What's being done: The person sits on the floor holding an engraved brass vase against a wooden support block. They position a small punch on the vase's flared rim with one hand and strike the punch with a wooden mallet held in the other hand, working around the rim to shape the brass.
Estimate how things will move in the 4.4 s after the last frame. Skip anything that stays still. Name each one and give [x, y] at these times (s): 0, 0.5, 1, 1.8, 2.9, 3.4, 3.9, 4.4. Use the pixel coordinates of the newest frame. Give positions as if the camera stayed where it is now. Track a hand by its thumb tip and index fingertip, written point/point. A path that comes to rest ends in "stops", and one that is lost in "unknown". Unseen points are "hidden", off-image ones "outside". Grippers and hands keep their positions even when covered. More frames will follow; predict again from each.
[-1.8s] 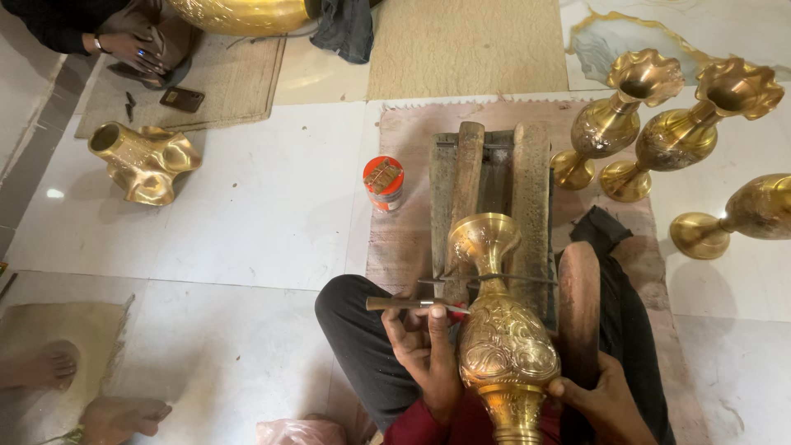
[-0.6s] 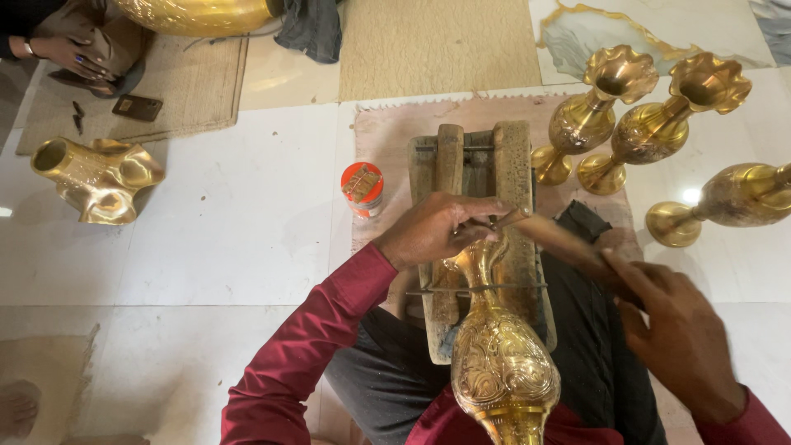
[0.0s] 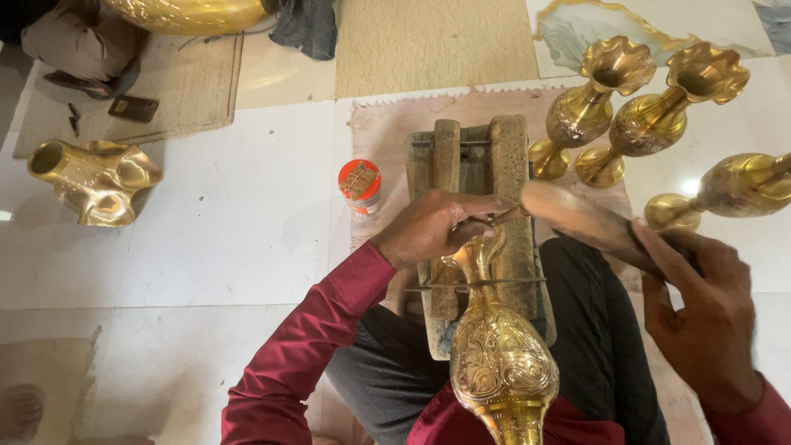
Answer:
small wooden-handled metal punch: [497, 219] [497, 220] [494, 221] [509, 222] [517, 222] [517, 222] [514, 207] [506, 194]
long wooden mallet: [603, 230] [603, 231] [594, 233] [576, 255] [698, 238] [708, 252] [557, 275] [580, 248]
left hand: [484, 231]/[512, 201] [487, 235]/[511, 203] [487, 234]/[509, 203] [504, 238]/[525, 207] [506, 239]/[529, 210] [504, 234]/[534, 205] [503, 223]/[525, 187] [500, 218]/[514, 176]
right hand: [647, 278]/[642, 235] [650, 282]/[645, 241] [638, 277]/[627, 234] [602, 296]/[596, 243] [644, 296]/[691, 251] [651, 289]/[703, 249] [580, 326]/[581, 275] [626, 285]/[609, 243]

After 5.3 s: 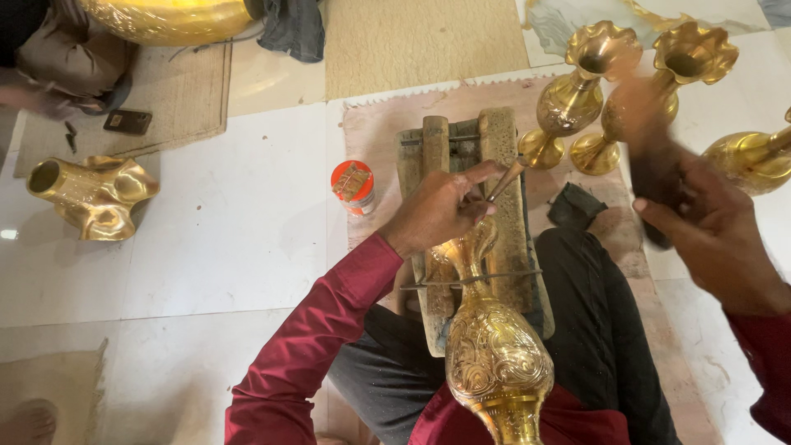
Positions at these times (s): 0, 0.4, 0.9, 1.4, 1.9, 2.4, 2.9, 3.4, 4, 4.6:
small wooden-handled metal punch: [498, 189] [501, 189] [500, 191] [474, 186] [476, 185] [479, 186] [479, 186] [455, 191] stops
long wooden mallet: [648, 155] [598, 171] [603, 179] [568, 205] [602, 99] [612, 93] [627, 103] [553, 193] [524, 145] [536, 135]
left hand: [491, 208]/[508, 170] [491, 206]/[509, 166] [492, 209]/[510, 169] [476, 210]/[476, 168] [477, 208]/[475, 164] [477, 208]/[479, 163] [476, 210]/[480, 164] [460, 214]/[454, 174] stops
right hand: [644, 205]/[650, 149] [650, 211]/[632, 162] [648, 221]/[628, 172] [626, 222]/[590, 186] [612, 166]/[622, 94] [607, 173]/[609, 129] [614, 179]/[620, 117] [606, 218]/[566, 180] [609, 162]/[553, 127] [593, 166]/[561, 115]

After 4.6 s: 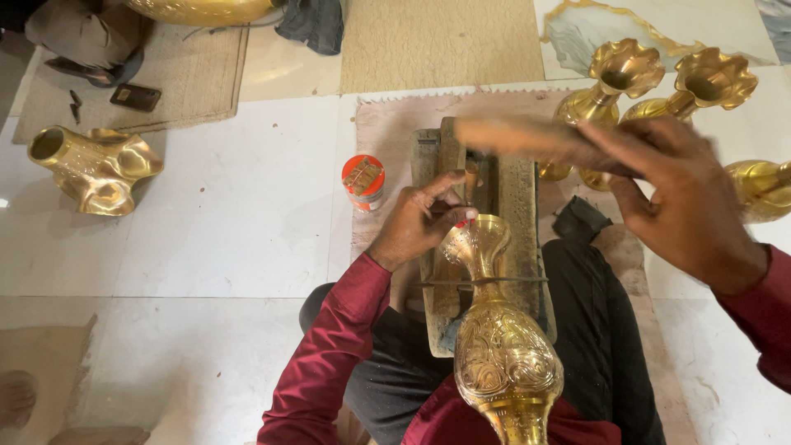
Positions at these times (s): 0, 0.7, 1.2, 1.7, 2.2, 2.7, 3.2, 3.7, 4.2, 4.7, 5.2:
small wooden-handled metal punch: [470, 190] [447, 170] [525, 192] [527, 197] [524, 198] [524, 196] [522, 194] [519, 190] [514, 190] [510, 188] [504, 186]
long wooden mallet: [556, 143] [592, 218] [552, 273] [629, 228] [647, 201] [654, 200] [650, 191] [661, 170] [670, 163] [661, 151] [651, 167]
left hand: [470, 215]/[470, 177] [461, 192]/[455, 153] [514, 218]/[536, 180] [515, 216]/[541, 174] [514, 218]/[538, 177] [515, 217]/[538, 176] [517, 215]/[540, 176] [512, 214]/[532, 173] [507, 213]/[526, 174] [504, 213]/[521, 173] [497, 209]/[511, 169]
right hand: [610, 179]/[585, 125] [607, 264]/[610, 207] [568, 319]/[575, 277] [626, 271]/[640, 220] [641, 247]/[654, 198] [651, 247]/[661, 196] [652, 240]/[665, 189] [661, 229]/[675, 177] [659, 220]/[675, 159] [655, 215]/[667, 153] [651, 214]/[659, 156]

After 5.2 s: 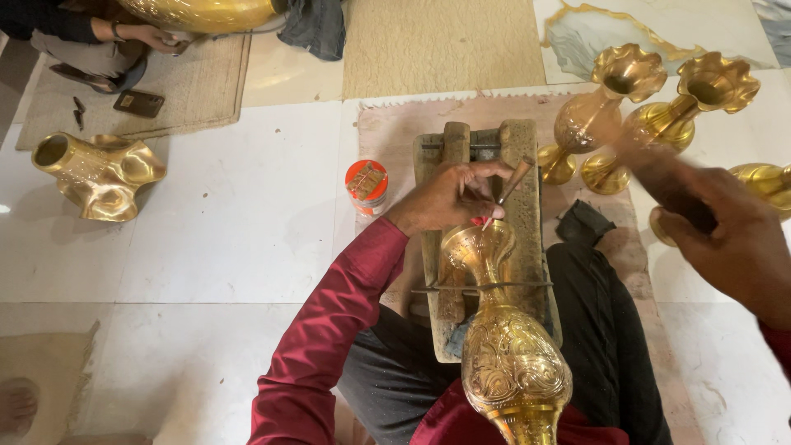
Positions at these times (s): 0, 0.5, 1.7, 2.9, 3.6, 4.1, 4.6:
small wooden-handled metal punch: [508, 190] [503, 189] [490, 190] [472, 195] [462, 197] [457, 199] [451, 201]
long wooden mallet: [655, 171] [638, 161] [594, 161] [567, 153] [562, 121] [542, 145] [534, 142]
left hand: [501, 214]/[515, 173] [498, 216]/[512, 173] [488, 214]/[496, 175] [471, 215]/[475, 176] [467, 217]/[469, 183] [464, 222]/[465, 192] [458, 222]/[458, 195]
right hand: [656, 218]/[663, 160] [668, 206]/[665, 162] [658, 194]/[625, 148] [644, 177]/[603, 135] [609, 165]/[581, 110] [618, 166]/[565, 126] [613, 163]/[555, 123]

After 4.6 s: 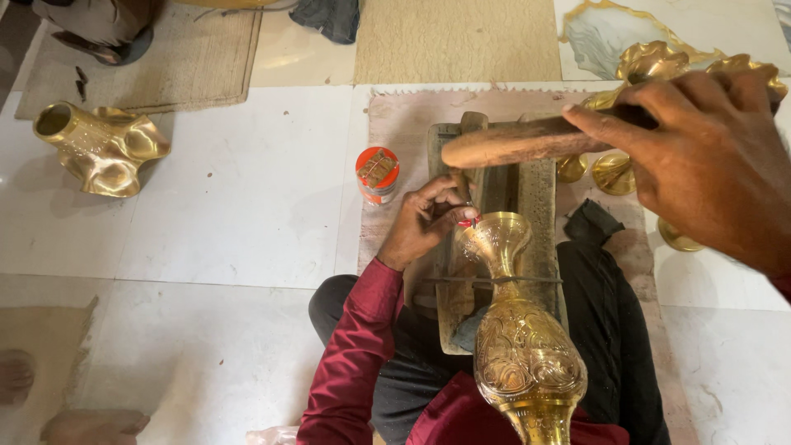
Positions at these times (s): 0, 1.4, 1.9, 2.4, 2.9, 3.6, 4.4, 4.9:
small wooden-handled metal punch: [463, 193] [449, 201] [446, 205] [444, 207] [444, 209] [505, 189] [568, 230] [566, 230]
long wooden mallet: [556, 136] [522, 125] [521, 151] [536, 140] [532, 139] [616, 228] [569, 290] [678, 289]
left hand: [469, 214]/[471, 188] [463, 217]/[454, 208] [460, 218]/[450, 209] [458, 221]/[449, 217] [455, 223]/[445, 220] [500, 210]/[510, 170] [542, 241]/[580, 224] [541, 239]/[576, 222]
right hand: [637, 161]/[581, 117] [601, 170]/[553, 106] [599, 167]/[534, 128] [576, 153]/[517, 129] [562, 153]/[500, 130] [611, 276]/[612, 246] [582, 335]/[591, 287] [639, 314]/[678, 281]

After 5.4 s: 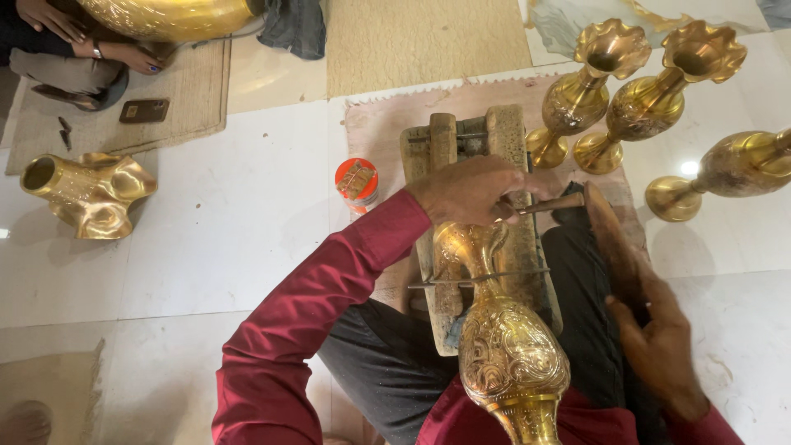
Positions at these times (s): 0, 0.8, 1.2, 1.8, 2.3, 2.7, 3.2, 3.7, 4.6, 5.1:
small wooden-handled metal punch: [541, 206] [531, 204] [513, 204] [505, 203] [491, 168] [520, 202] [515, 200] [516, 199] [521, 202] [522, 204]
long wooden mallet: [618, 257] [711, 230] [570, 252] [703, 194] [566, 261] [565, 259] [619, 218] [623, 198] [623, 214] [634, 218]
left hand: [522, 226]/[553, 194] [509, 221]/[541, 186] [497, 217]/[529, 185] [487, 216]/[514, 187] [494, 200]/[501, 163] [516, 221]/[533, 179] [510, 220]/[524, 177] [514, 219]/[530, 173] [514, 221]/[537, 181] [511, 220]/[537, 183]
right hand: [612, 299]/[632, 253] [657, 259]/[694, 217] [605, 292]/[599, 237] [656, 238]/[685, 192] [589, 306]/[591, 254] [591, 302]/[594, 251] [636, 259]/[635, 205] [658, 236]/[672, 182] [646, 251]/[665, 205] [646, 258]/[670, 209]

